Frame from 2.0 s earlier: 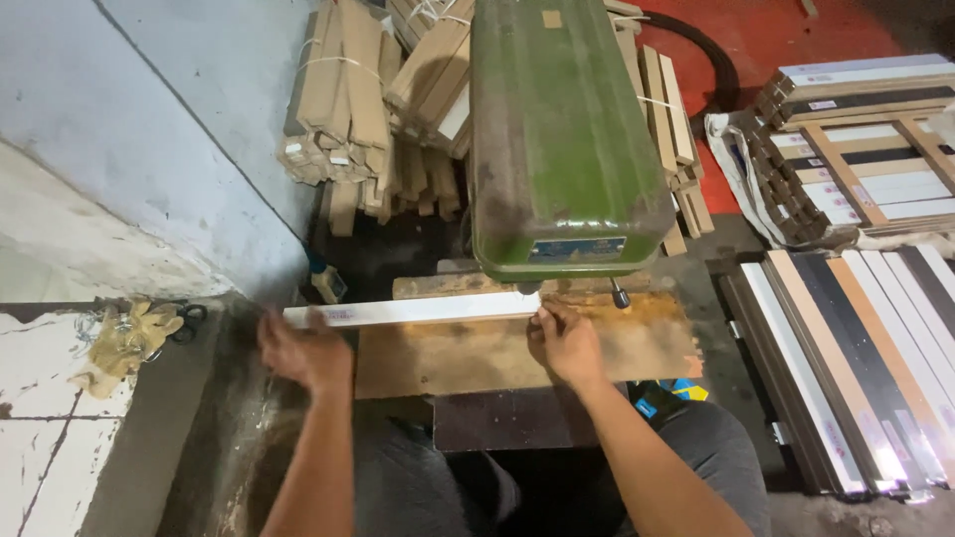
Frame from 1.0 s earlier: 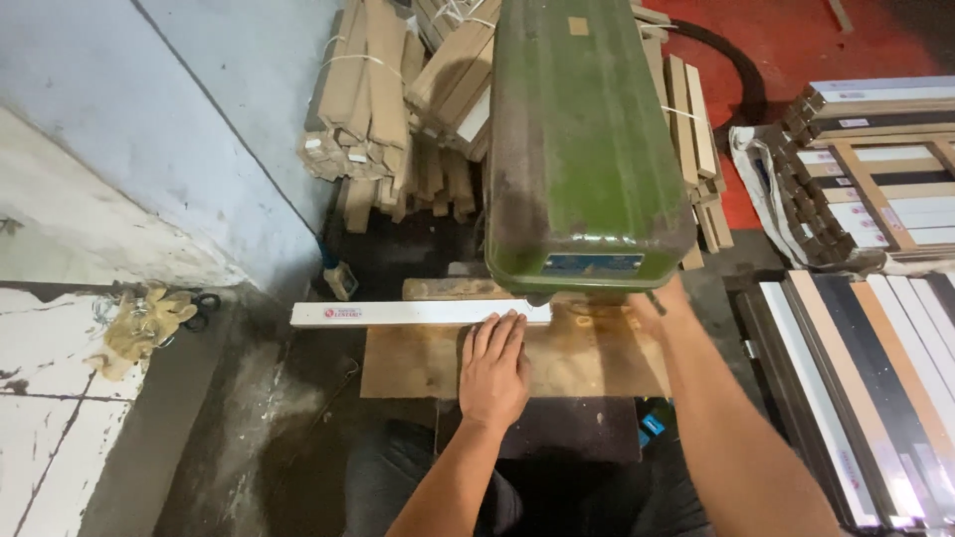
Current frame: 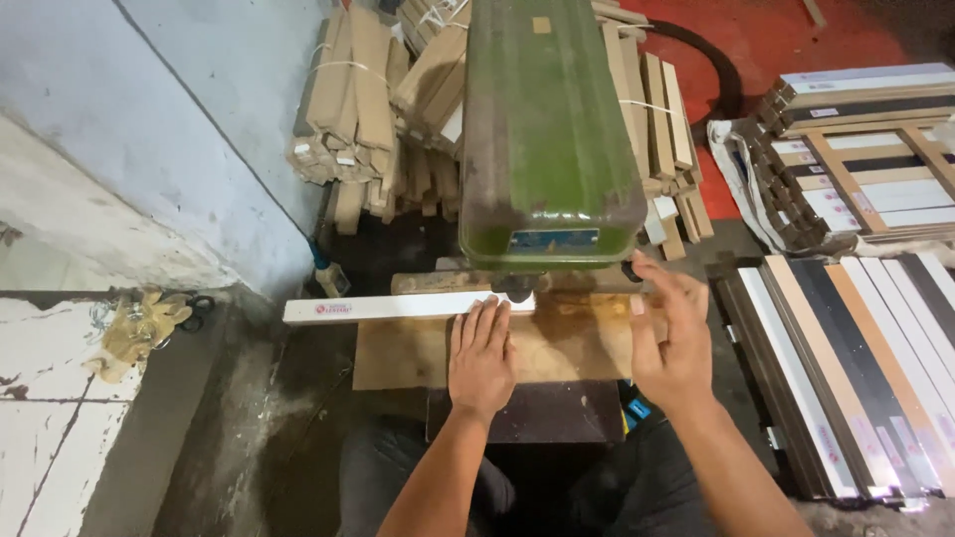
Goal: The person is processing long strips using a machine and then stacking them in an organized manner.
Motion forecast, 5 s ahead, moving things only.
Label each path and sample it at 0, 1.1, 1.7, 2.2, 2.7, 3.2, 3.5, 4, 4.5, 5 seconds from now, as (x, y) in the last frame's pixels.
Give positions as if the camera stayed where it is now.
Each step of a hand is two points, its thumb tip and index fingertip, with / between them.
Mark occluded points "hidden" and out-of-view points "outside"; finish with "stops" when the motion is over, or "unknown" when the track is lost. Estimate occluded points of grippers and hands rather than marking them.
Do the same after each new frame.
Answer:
white-faced wooden strip pair: (410, 306) (415, 303) (408, 303) (411, 307) (545, 324) (599, 307) stops
drill press feed handle with black knobs: (633, 270) (625, 289) (614, 294) (614, 294) (614, 294) (614, 294) (614, 294) (605, 294) (645, 282) (615, 297)
left hand: (509, 341)/(509, 304) (510, 334)/(510, 302) (499, 333)/(502, 301) (318, 300)/(274, 311) (440, 343)/(426, 315) (499, 316)/(490, 292) (494, 318)/(489, 296) (493, 321)/(489, 300) (492, 320)/(489, 302) (493, 314)/(487, 292)
right hand: (640, 296)/(632, 267) (620, 172)/(635, 151) (593, 334)/(584, 334) (524, 300)/(533, 304) (665, 318)/(673, 319) (721, 304)/(731, 303) (708, 297)/(727, 291) (611, 295)/(611, 298) (616, 285)/(632, 316) (603, 321)/(605, 311)

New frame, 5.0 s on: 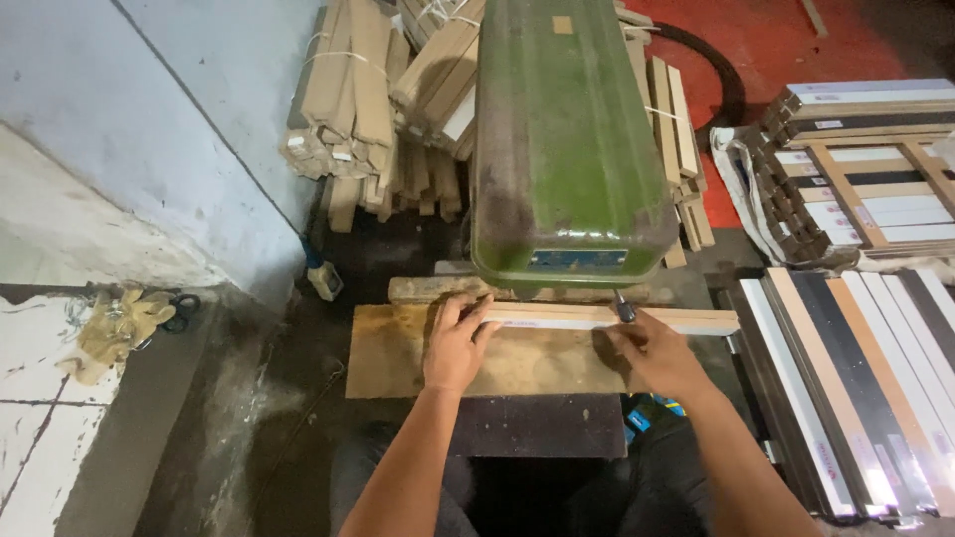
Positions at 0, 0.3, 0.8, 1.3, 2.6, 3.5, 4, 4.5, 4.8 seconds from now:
white-faced wooden strip pair: (609, 318) (604, 310) (603, 309) (602, 308) (451, 319) (437, 319) stops
drill press feed handle with black knobs: (624, 309) (624, 309) (624, 310) (647, 299) (620, 310) (620, 310) (628, 292) (614, 308) (626, 312)
left hand: (497, 324)/(491, 300) (495, 319)/(490, 296) (496, 323)/(491, 298) (494, 322)/(489, 300) (335, 324)/(332, 308) (507, 327)/(500, 307) (506, 327)/(502, 303) (505, 325)/(501, 302) (507, 317)/(507, 297)
right hand: (612, 335)/(612, 323) (612, 333)/(610, 325) (638, 310)/(623, 310) (607, 284)/(605, 294) (551, 333)/(559, 309) (586, 329)/(591, 315) (606, 299)/(615, 306) (616, 306)/(614, 304) (633, 316)/(623, 320)

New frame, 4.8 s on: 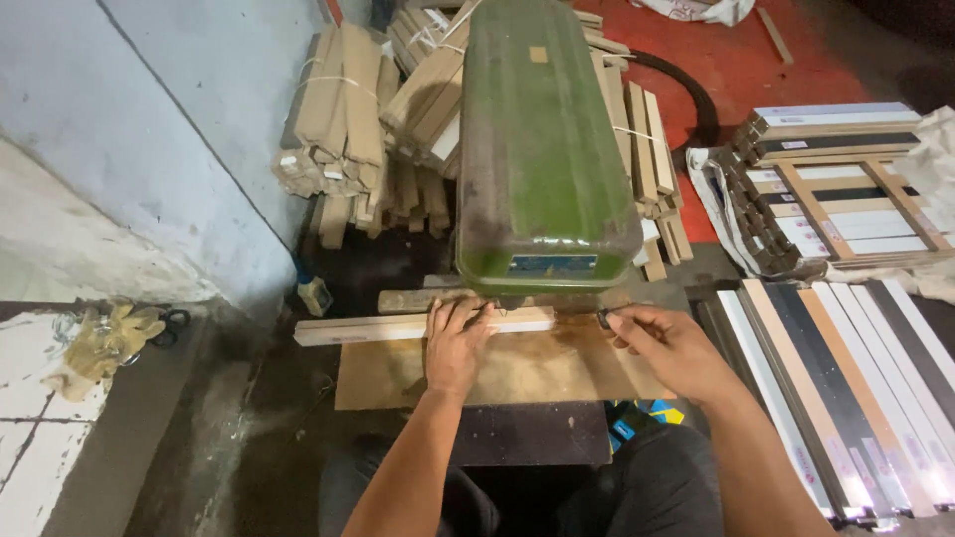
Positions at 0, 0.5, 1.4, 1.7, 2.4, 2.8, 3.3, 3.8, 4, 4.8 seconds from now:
white-faced wooden strip pair: (422, 325) (424, 321) (421, 323) (426, 324) (583, 464) outside outside outside outside outside
left hand: (494, 327)/(493, 307) (493, 324)/(493, 310) (485, 331)/(487, 307) (424, 333)/(422, 307) (544, 455)/(554, 431) outside outside outside outside outside
right hand: (611, 321)/(603, 325) (592, 309)/(597, 314) (655, 367)/(625, 345) (640, 433)/(618, 421) outside/(710, 521) outside outside outside outside outside

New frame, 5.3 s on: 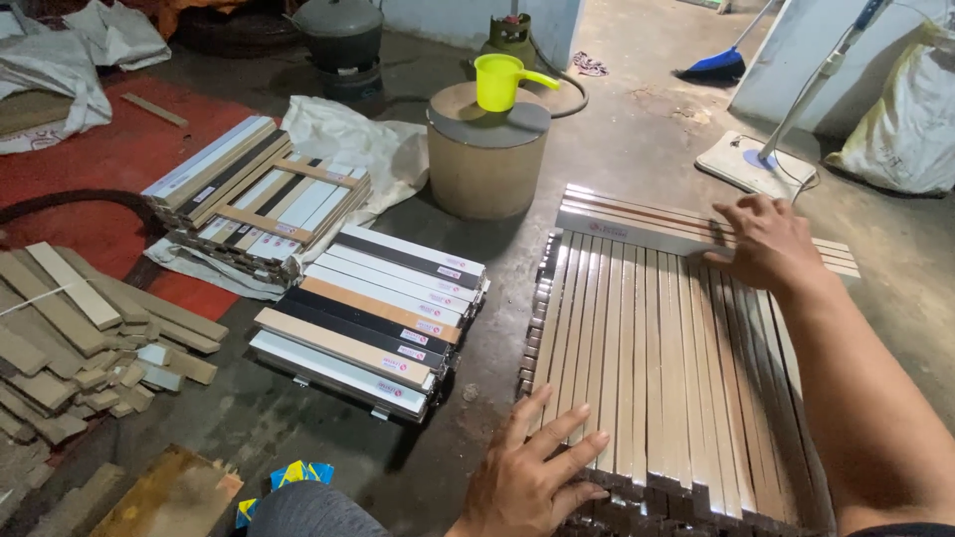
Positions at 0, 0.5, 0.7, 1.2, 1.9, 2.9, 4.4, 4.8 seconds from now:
white-faced wooden strip pair: (704, 243) (702, 245) (702, 236) (631, 237) (631, 237) hidden hidden hidden
white-faced wooden strip pair: (336, 370) (336, 370) (336, 370) (336, 370) (336, 370) (343, 371) (253, 536) outside
left hand: (598, 492)/(603, 438) (597, 492)/(603, 439) (602, 490)/(604, 443) (588, 502)/(596, 435) (406, 460)/(388, 427) (366, 426)/(362, 425) outside outside
right hand: (700, 257)/(716, 202) (687, 251)/(698, 214) (688, 259)/(702, 211) (572, 210)/(588, 150) (354, 299)/(373, 287) (409, 402)/(418, 418) (254, 413)/(299, 381) (175, 484)/(223, 440)

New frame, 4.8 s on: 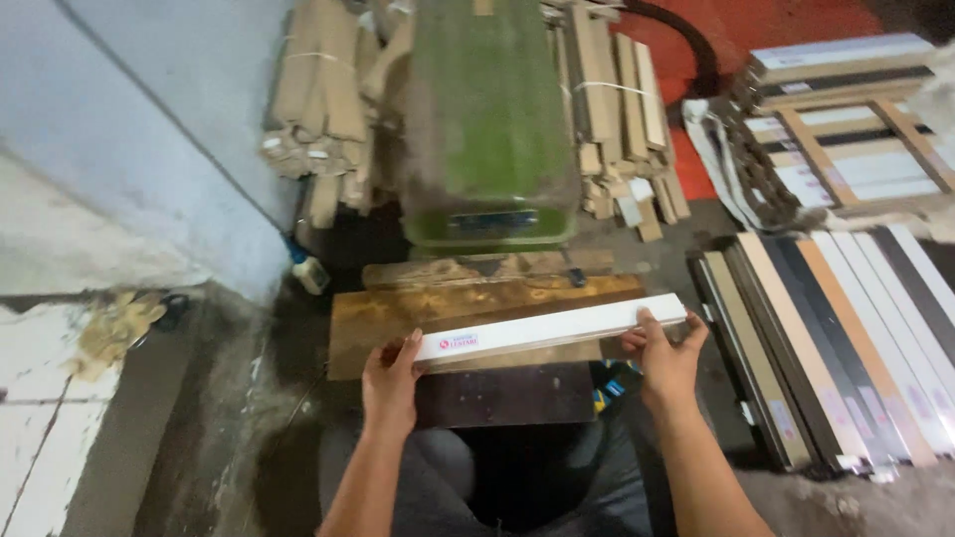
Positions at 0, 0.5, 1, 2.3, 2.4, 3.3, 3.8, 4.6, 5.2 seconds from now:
white-faced wooden strip pair: (552, 328) (492, 299) (490, 288) (490, 285) (491, 287) (487, 286) (480, 287) (489, 287) (488, 288)
drill press feed handle with black knobs: (576, 276) (576, 276) (576, 276) (576, 276) (576, 276) (576, 274) (561, 267) (544, 270) (579, 251)
left hand: (417, 332)/(401, 346) (375, 310)/(370, 314) (375, 298)/(366, 305) (372, 297)/(366, 293) (372, 297)/(366, 295) (466, 307)/(456, 283) (473, 302)/(466, 285) stops
right hand: (645, 309)/(680, 312) (614, 292)/(617, 294) (614, 287)/(613, 291) (625, 288)/(619, 287) (624, 288)/(620, 288) (599, 268)/(594, 294) (556, 248)/(552, 272) (604, 168)/(587, 146) (592, 272)/(584, 251)

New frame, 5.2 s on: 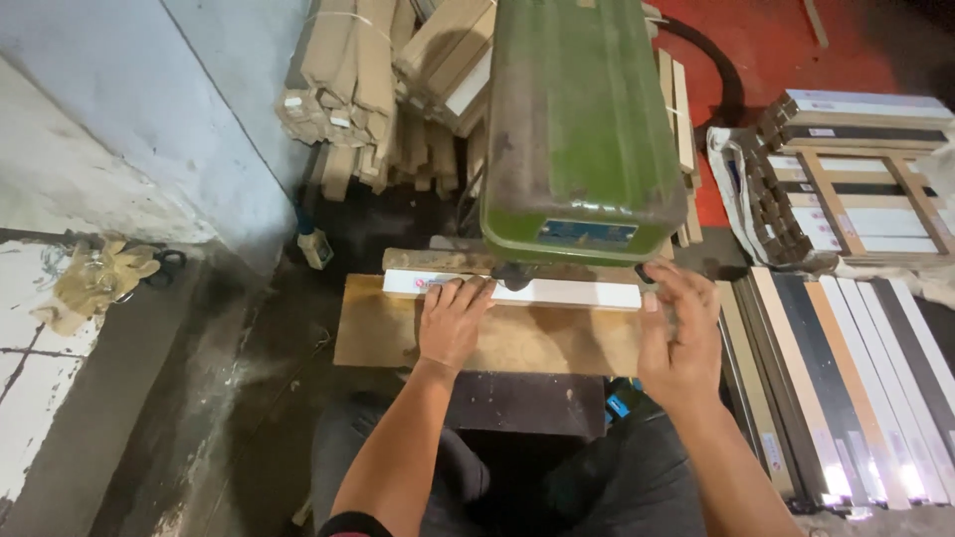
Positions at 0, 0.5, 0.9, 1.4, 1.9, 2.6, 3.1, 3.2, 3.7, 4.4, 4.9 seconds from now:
white-faced wooden strip pair: (512, 289) (511, 288) (513, 288) (514, 289) (513, 287) (513, 288) (518, 288) (532, 291) (571, 293) stops
drill press feed handle with black knobs: (646, 272) (645, 270) (668, 256) (608, 291) (621, 288) (617, 289) (617, 289) (617, 289) (617, 289) (617, 289) (600, 291)
left hand: (488, 300)/(491, 285) (484, 299)/(491, 285) (481, 301)/(492, 288) (472, 303)/(492, 283) (490, 300)/(491, 289) (465, 294)/(456, 276) (393, 282)/(390, 288) (401, 285)/(401, 290) (443, 287)/(445, 285) (459, 284)/(451, 275) (496, 310)/(497, 284)
right hand: (651, 294)/(643, 271) (647, 294)/(644, 273) (663, 260)/(665, 258) (659, 188)/(672, 159) (618, 207)/(606, 210) (655, 303)/(657, 305) (645, 308)/(645, 309) (649, 305)/(648, 310) (697, 311)/(686, 315) (693, 294)/(686, 293) (596, 279)/(596, 299)

